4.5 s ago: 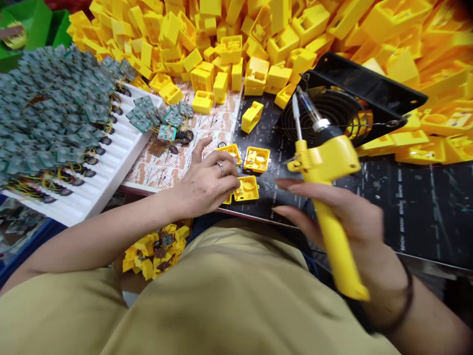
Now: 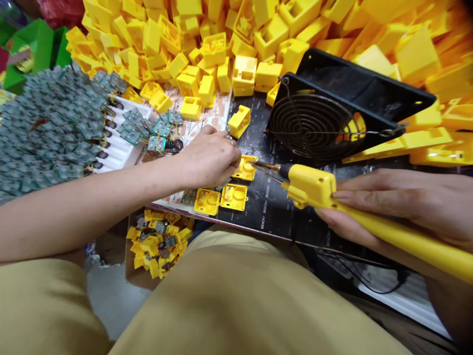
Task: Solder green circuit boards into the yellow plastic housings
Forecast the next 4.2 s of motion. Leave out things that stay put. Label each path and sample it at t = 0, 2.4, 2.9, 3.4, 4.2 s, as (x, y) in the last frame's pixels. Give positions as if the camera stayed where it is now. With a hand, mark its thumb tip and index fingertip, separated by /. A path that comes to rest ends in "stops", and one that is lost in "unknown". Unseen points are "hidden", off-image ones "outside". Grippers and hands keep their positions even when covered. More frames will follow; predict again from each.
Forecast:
yellow soldering gun: hidden hidden hidden (336, 185) (267, 165)
yellow plastic housing: (239, 120) (239, 120) (239, 120) (244, 173) (249, 184)
left hand: (230, 165)/(226, 170) (236, 178)/(246, 158) (169, 221)/(167, 208) (239, 169)/(248, 151) (223, 194)/(235, 160)

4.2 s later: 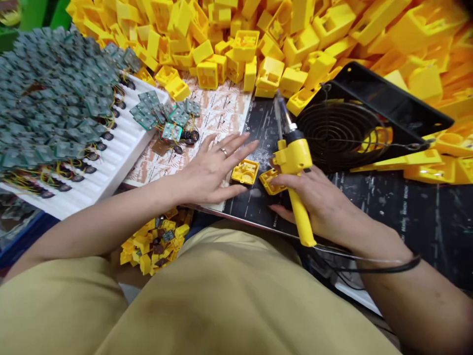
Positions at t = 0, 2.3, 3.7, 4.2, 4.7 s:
yellow soldering gun: (293, 165) (320, 184) (259, 164) (277, 190) (299, 222)
yellow plastic housing: (272, 181) (284, 202) hidden (294, 204) (294, 204)
yellow plastic housing: (245, 173) (264, 197) (254, 192) (267, 195) (267, 195)
left hand: (240, 189)/(256, 157) (165, 147)/(179, 153) (215, 99)/(209, 106) (226, 186)/(228, 188) (229, 184)/(228, 187)
right hand: (276, 201)/(272, 185) (284, 206)/(286, 189) (242, 198)/(240, 182) unknown

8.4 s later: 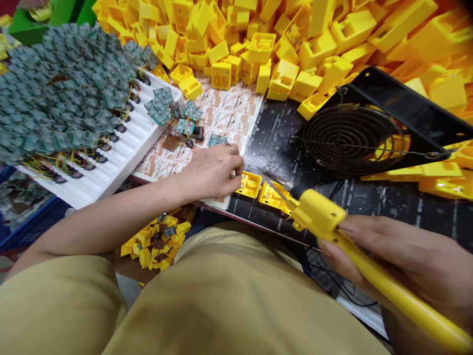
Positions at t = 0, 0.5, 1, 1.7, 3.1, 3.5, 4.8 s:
yellow soldering gun: (324, 218) (298, 218) (293, 180) (287, 134) (323, 198) (304, 194) (333, 199)
yellow plastic housing: (273, 195) (273, 195) (273, 195) (261, 161) (256, 169) stops
left hand: (236, 175)/(234, 176) (236, 175)/(235, 176) (236, 175)/(235, 175) (206, 138)/(204, 139) (245, 159)/(245, 162) (248, 157)/(245, 161) (249, 156)/(247, 156)
right hand: (320, 240)/(325, 234) (304, 233)/(313, 236) unknown

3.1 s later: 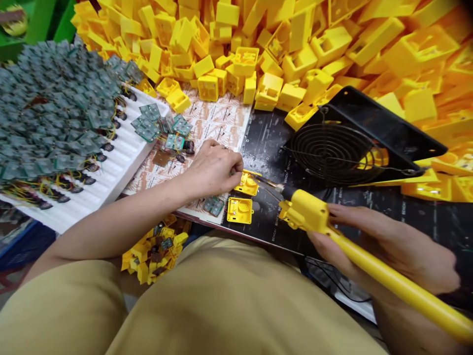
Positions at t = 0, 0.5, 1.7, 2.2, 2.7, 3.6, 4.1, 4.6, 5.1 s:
yellow soldering gun: (313, 215) (294, 211) (322, 213) (324, 221) (316, 219) (311, 216) (368, 213) (340, 204) (297, 187)
yellow plastic housing: (296, 218) (296, 218) (296, 218) (296, 218) (296, 218) (296, 218) (296, 218) (296, 218) (272, 207)
left hand: (237, 172)/(237, 174) (239, 171)/(237, 174) (241, 171)/(238, 169) (233, 177)/(232, 182) (234, 181)/(228, 186) (236, 182)/(228, 185) (234, 182)/(227, 185) (238, 215)/(255, 175) (186, 204)/(188, 185)
right hand: (317, 229)/(325, 206) (288, 225)/(309, 232) (322, 227)/(335, 206) (320, 240)/(344, 243) (316, 241)/(333, 232) (316, 238)/(331, 231) (332, 251)/(315, 228) (299, 231)/(302, 215) (269, 216)/(268, 202)

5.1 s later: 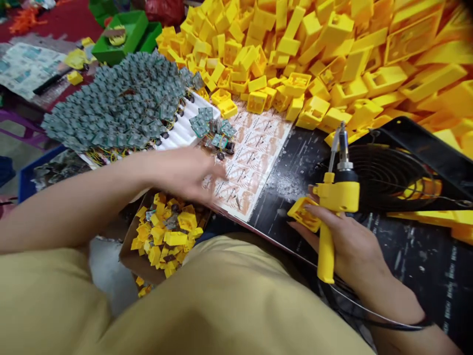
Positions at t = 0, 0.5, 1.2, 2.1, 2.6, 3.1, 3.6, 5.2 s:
yellow soldering gun: (335, 199) (332, 188) (341, 191) (305, 192) (333, 186) (392, 244) (329, 230) (360, 231)
yellow plastic housing: (305, 213) (306, 204) (307, 205) (290, 214) (297, 208) stops
yellow plastic housing: hidden (273, 131) (272, 152) stops
yellow plastic housing: hidden hidden (251, 188) (275, 195) stops
left hand: (224, 192)/(226, 177) (268, 142)/(271, 136) (249, 196)/(257, 175) (243, 117)/(238, 119) (266, 181)/(267, 177) (262, 182)/(262, 185) (267, 182)/(262, 182) (265, 178)/(263, 180)
right hand: (298, 223)/(301, 208) (295, 212)/(303, 194) (300, 217)/(311, 196) (273, 219)/(280, 198) (289, 215)/(298, 197) (389, 255)/(432, 230) (326, 241)/(335, 248) (356, 246)/(389, 222)

